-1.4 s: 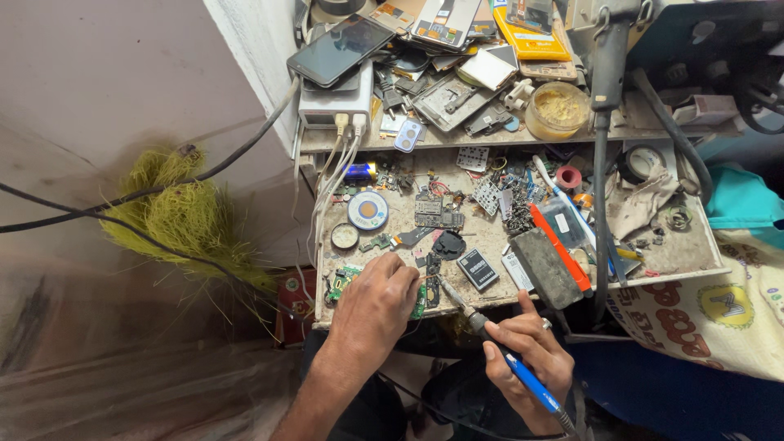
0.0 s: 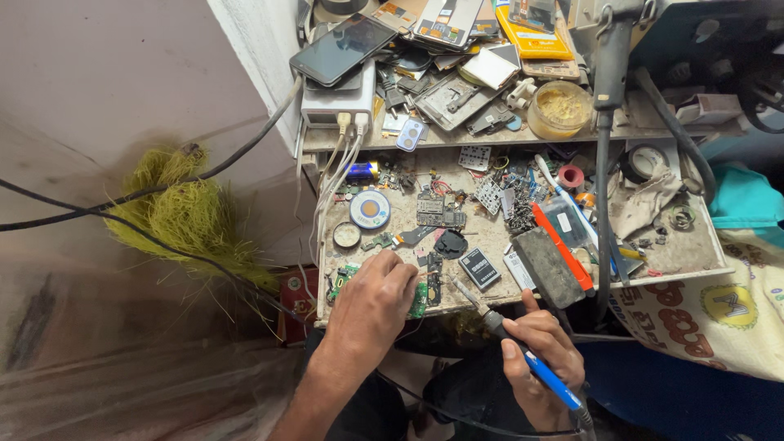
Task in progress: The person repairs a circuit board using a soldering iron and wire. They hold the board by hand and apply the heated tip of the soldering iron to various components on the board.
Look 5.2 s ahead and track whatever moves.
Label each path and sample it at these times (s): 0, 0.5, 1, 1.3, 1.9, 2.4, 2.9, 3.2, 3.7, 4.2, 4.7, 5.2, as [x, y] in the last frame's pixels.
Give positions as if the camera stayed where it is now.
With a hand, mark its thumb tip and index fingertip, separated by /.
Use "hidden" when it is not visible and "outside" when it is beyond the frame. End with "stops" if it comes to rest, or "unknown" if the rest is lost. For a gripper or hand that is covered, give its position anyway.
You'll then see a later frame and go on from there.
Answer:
blue-handled soldering iron: [523, 352] [514, 355] [508, 353] [508, 355] [507, 355] [525, 349] [516, 354] [511, 354] [506, 356] [507, 356] [506, 356] [524, 351]
right hand: [504, 341]/[506, 323] [496, 342]/[497, 323] [490, 342]/[492, 323] [489, 339]/[491, 323] [490, 340]/[491, 324] [509, 339]/[510, 320] [498, 341]/[499, 323] [491, 341]/[494, 321] [488, 342]/[490, 325] [488, 343]/[490, 326] [490, 344]/[491, 324] [509, 341]/[509, 324]

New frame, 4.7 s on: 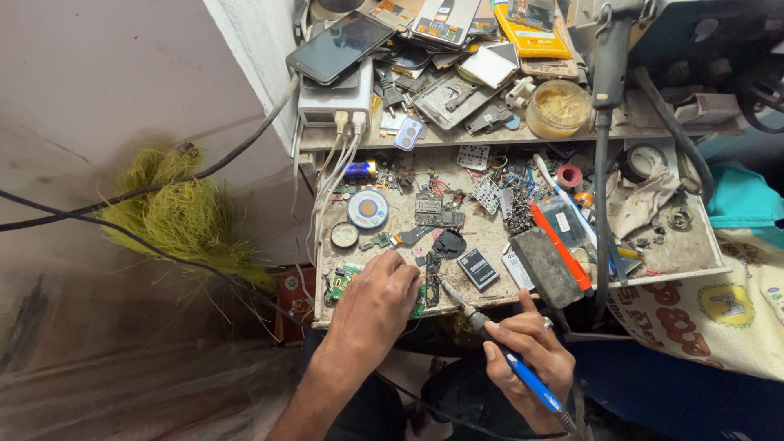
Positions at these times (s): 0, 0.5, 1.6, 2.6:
blue-handled soldering iron: [506, 355] [524, 350] [606, 378] [567, 373]
left hand: [420, 279]/[413, 277] [420, 278]/[412, 272] [430, 239]/[434, 223] [367, 311]/[383, 284]
right hand: [489, 343]/[491, 324] [508, 341]/[509, 323] [599, 375]/[601, 352] [548, 375]/[568, 346]

